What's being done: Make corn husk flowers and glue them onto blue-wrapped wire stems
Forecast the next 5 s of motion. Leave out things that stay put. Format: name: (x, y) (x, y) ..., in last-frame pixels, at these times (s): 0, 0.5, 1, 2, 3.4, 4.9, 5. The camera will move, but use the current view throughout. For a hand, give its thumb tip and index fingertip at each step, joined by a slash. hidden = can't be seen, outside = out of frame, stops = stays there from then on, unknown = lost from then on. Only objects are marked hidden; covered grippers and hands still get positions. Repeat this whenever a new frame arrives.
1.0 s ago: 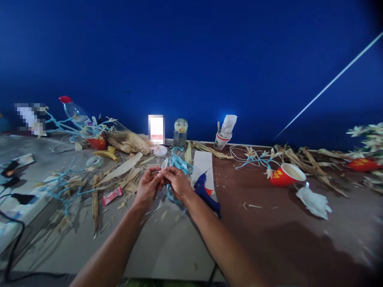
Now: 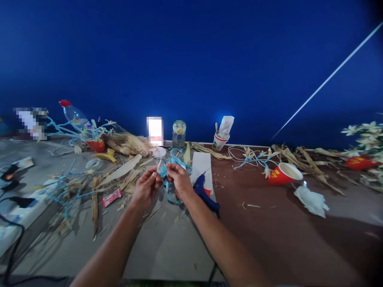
right hand: (167, 170)/(167, 167) (178, 159)/(177, 170) (163, 164)/(162, 163) (189, 159)/(187, 158) (169, 168)/(175, 164) (167, 181)/(170, 174) (167, 181)/(170, 174)

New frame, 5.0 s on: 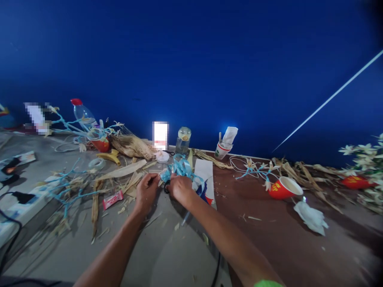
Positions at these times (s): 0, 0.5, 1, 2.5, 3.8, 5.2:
black-handled scissors: (168, 187) (183, 183) (189, 185) (186, 189) (188, 188) (176, 195)
right hand: (170, 186)/(173, 179) (177, 180)/(177, 179) (184, 186)/(180, 176) (187, 195)/(182, 192) (189, 193)/(186, 191) (178, 196)/(179, 195)

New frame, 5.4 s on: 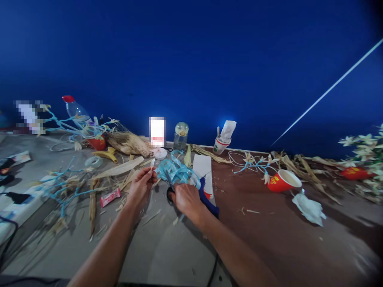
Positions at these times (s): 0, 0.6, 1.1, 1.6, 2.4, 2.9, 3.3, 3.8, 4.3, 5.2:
tangled light blue ribbon: (174, 171) (174, 171) (171, 169) (170, 170) (168, 171) (172, 169) (169, 170) (169, 169) (164, 165) (164, 169)
right hand: (172, 194)/(176, 193) (170, 188)/(167, 190) (183, 165)/(184, 171) (176, 166)/(180, 166) (178, 170)/(176, 172) (179, 164)/(185, 163) (176, 168)/(175, 166) (176, 161)/(177, 155) (163, 176)/(161, 171) (183, 159)/(180, 159)

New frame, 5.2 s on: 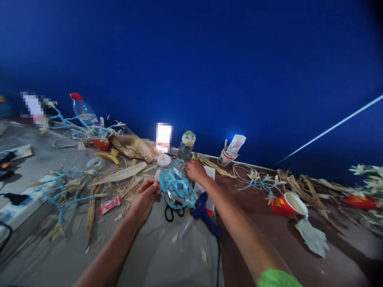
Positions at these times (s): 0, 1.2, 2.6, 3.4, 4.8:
right hand: (187, 169)/(184, 168) (154, 172)/(157, 178) (159, 174)/(163, 179) (167, 168)/(169, 177) (169, 183)/(164, 186)

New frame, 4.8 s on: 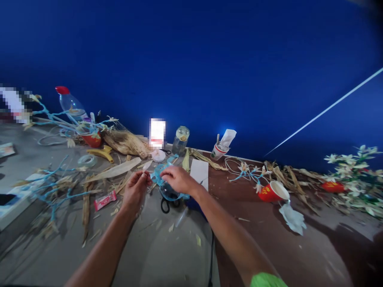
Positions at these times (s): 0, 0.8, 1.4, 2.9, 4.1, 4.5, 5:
small corn husk flower: (147, 167) (142, 168) (142, 166) (144, 165) (125, 166) (107, 168) (116, 167)
black-handled scissors: (168, 202) (168, 202) (153, 195) (164, 202) stops
long pale corn husk: (119, 170) (119, 170) (119, 170) (119, 170) (113, 170) (124, 155) (129, 167)
left hand: (147, 175)/(147, 174) (146, 174)/(143, 173) (144, 174)/(143, 173) (145, 174)/(144, 172) (133, 173)/(131, 173) (124, 174)/(120, 175) (129, 174)/(126, 175)
right hand: (164, 177)/(160, 179) (161, 179)/(157, 178) (150, 203)/(149, 201) (159, 192)/(159, 189) (138, 167)/(129, 160) (143, 156)/(139, 157) (142, 169)/(140, 167)

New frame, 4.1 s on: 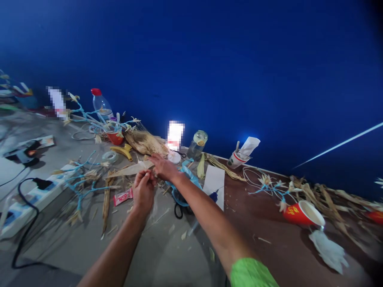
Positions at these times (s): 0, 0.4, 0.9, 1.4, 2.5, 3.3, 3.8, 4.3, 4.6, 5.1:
small corn husk flower: (144, 166) (129, 166) (137, 166) (147, 167) (175, 179) (176, 181) (165, 173) (171, 175) (176, 178) (172, 176)
long pale corn husk: (134, 168) (145, 155) (148, 167) (143, 170) (149, 167) stops
short corn husk piece: hidden hidden hidden hidden (180, 198) (187, 189) (191, 183) (182, 182) (182, 181) (175, 179)
left hand: (152, 174)/(149, 173) (143, 174)/(139, 173) (148, 174)/(145, 175) (154, 174)/(153, 174) (181, 189)/(177, 191) (182, 190)/(178, 192) (174, 181)/(170, 183) (177, 184)/(176, 183) (182, 190)/(181, 188) (177, 185)/(175, 186)
right hand: (155, 168)/(147, 159) (161, 157)/(157, 157) (159, 170)/(157, 168) (162, 170)/(159, 168) (181, 188)/(179, 190) unknown

